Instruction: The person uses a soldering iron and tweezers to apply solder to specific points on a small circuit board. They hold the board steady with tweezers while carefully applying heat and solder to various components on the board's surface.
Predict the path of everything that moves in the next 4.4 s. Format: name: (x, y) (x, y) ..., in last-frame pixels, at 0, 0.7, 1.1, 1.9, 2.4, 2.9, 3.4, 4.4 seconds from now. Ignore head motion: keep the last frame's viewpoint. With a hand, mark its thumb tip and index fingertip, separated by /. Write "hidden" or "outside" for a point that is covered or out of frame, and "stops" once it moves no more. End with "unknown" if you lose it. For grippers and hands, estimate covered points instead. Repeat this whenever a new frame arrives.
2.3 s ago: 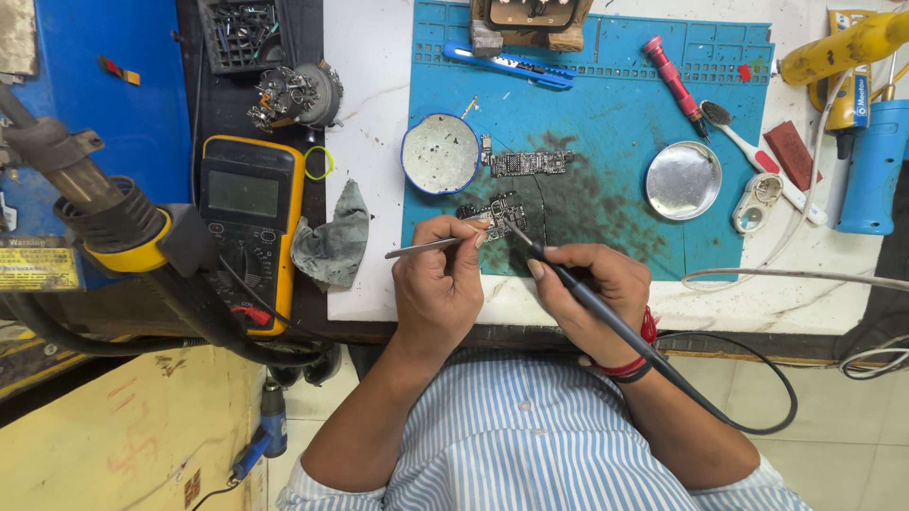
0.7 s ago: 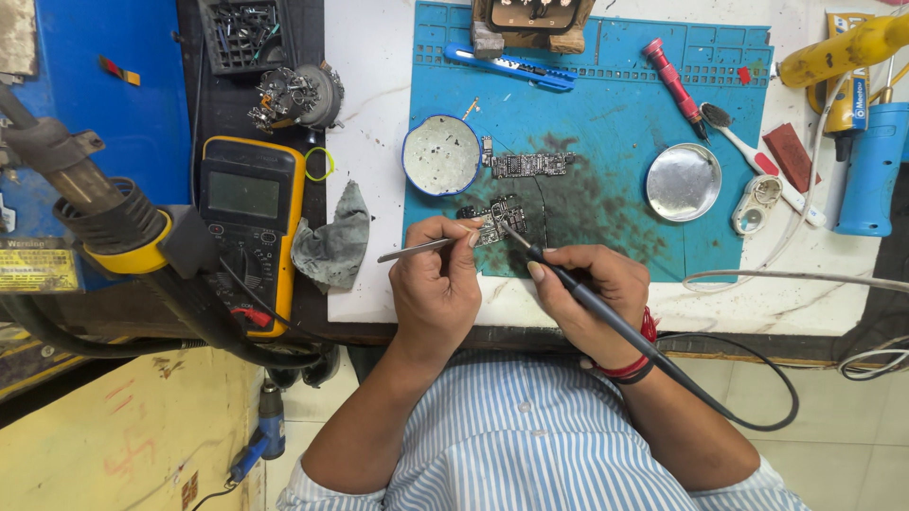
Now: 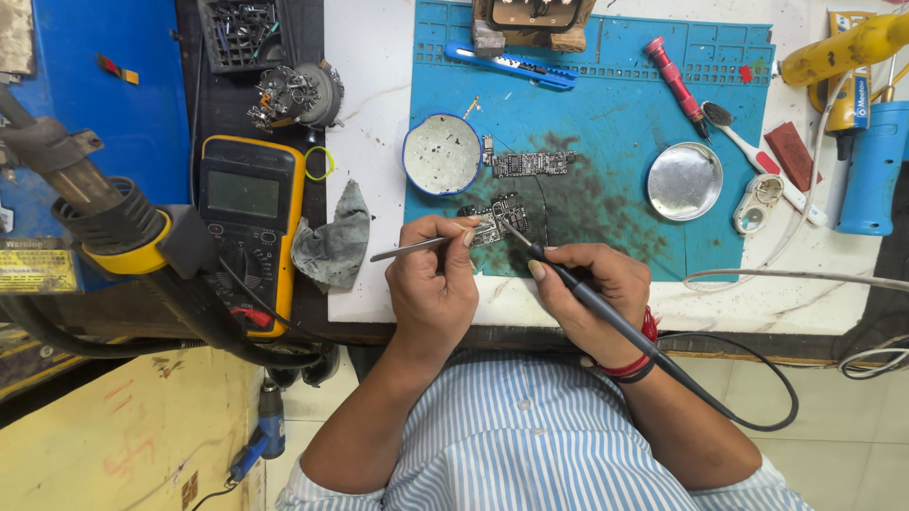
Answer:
black soldering iron: (595, 302) (593, 302) (593, 302) (599, 303) (603, 305) (565, 288) (589, 289) (601, 283)
metal tweezers: (428, 244) (429, 243) (429, 243) (434, 245) (434, 247) (428, 255) (435, 255) (446, 239)
small squarish circuit board: (494, 219) (494, 219) (494, 219) (494, 219) (494, 219) (504, 232) (514, 217) (514, 217)
left hand: (467, 234)/(454, 230) (468, 233)/(456, 228) (467, 232)/(454, 228) (472, 234)/(459, 230) (473, 235)/(461, 231) (468, 244)/(453, 237) (477, 246)/(461, 239) (485, 228)/(469, 224)
right hand: (538, 268)/(550, 255) (536, 267)/(549, 253) (535, 266)/(547, 252) (544, 267)/(556, 254) (550, 267)/(563, 255) (545, 264)/(546, 221) (546, 264)/(567, 225) (565, 254)/(570, 228)

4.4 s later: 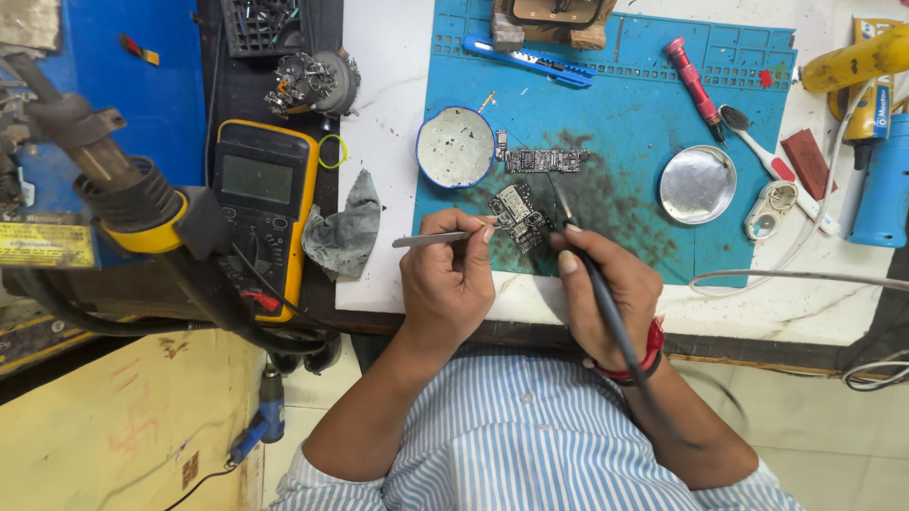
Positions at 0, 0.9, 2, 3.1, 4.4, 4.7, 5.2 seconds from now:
black soldering iron: (601, 288) (602, 309) stops
right hand: (565, 257)/(571, 231) (551, 273)/(563, 266) stops

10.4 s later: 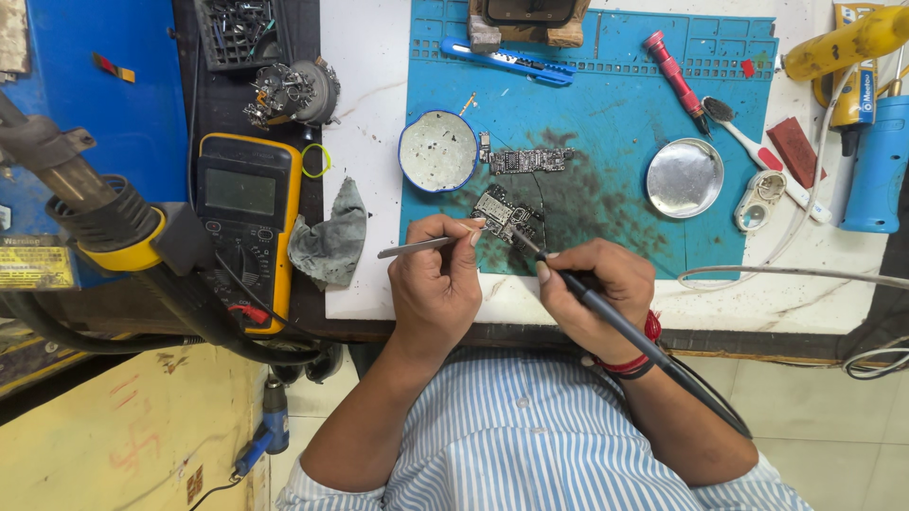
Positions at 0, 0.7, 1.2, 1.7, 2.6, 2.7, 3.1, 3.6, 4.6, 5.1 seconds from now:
black soldering iron: (598, 304) (601, 304) (598, 304) (592, 306) (639, 322) (651, 327) (583, 329) (568, 277) (606, 284) (596, 281)
metal tweezers: (432, 243) (432, 243) (432, 243) (432, 243) (426, 256) (426, 263) (430, 293) (428, 259) (431, 256) (435, 232)
left hand: (473, 232)/(460, 228) (472, 233)/(459, 229) (473, 233)/(460, 228) (473, 233)/(459, 229) (470, 247)/(454, 242) (471, 253)/(456, 247) (474, 282)/(463, 268) (477, 249)/(468, 237) (475, 249)/(467, 237) (474, 221)/(467, 215)
right hand: (547, 267)/(556, 262) (547, 266)/(557, 261) (545, 267)/(556, 262) (540, 271)/(550, 264) (584, 268)/(595, 262) (597, 275)/(606, 270) (533, 305)/(564, 259) (546, 249)/(537, 211) (571, 249)/(587, 220) (538, 243)/(552, 239)

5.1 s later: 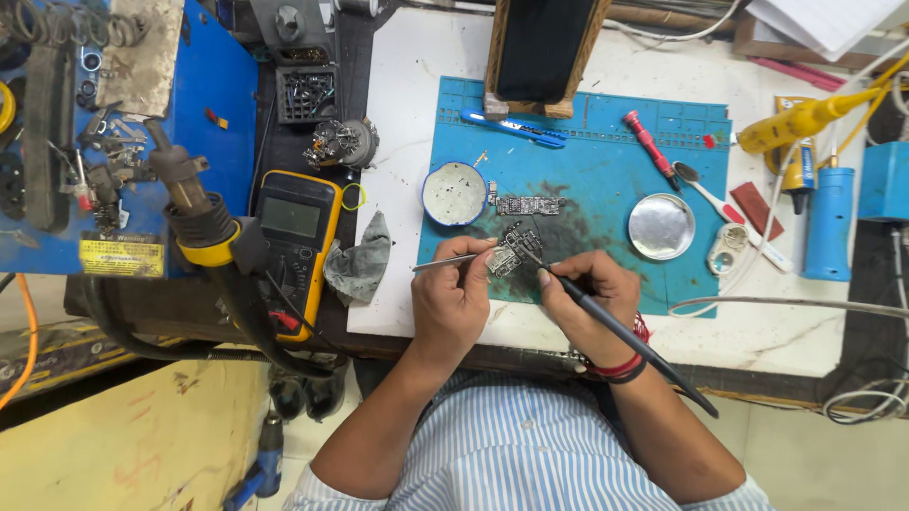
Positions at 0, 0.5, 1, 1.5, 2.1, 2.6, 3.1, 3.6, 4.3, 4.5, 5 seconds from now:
black soldering iron: (596, 311) (597, 302) (580, 284) (576, 304) (573, 297) (572, 296) (575, 292) (523, 284) (578, 303) stops
metal tweezers: (454, 260) (461, 253) (450, 249) (443, 263) (445, 258) (441, 258) (439, 259) (427, 261) (439, 257) stops
small squarish circuit board: (511, 251) (511, 251) (511, 251) (511, 251) (511, 251) (511, 251) (511, 251) (486, 249) (481, 240) stops
left hand: (488, 252)/(483, 246) (486, 249)/(482, 241) (474, 245)/(469, 241) (476, 252)/(470, 245) (478, 246)/(470, 240) (477, 245)/(469, 239) (474, 246)/(467, 239) (465, 253)/(457, 244) (474, 247)/(467, 242) stops
right hand: (544, 275)/(557, 272) (549, 269)/(560, 265) (546, 267)/(553, 264) (536, 272)/(547, 268) (531, 265)/(542, 262) (530, 266)/(540, 263) (532, 262)/(539, 254) (494, 266)/(502, 234) (535, 277)/(546, 270) stops

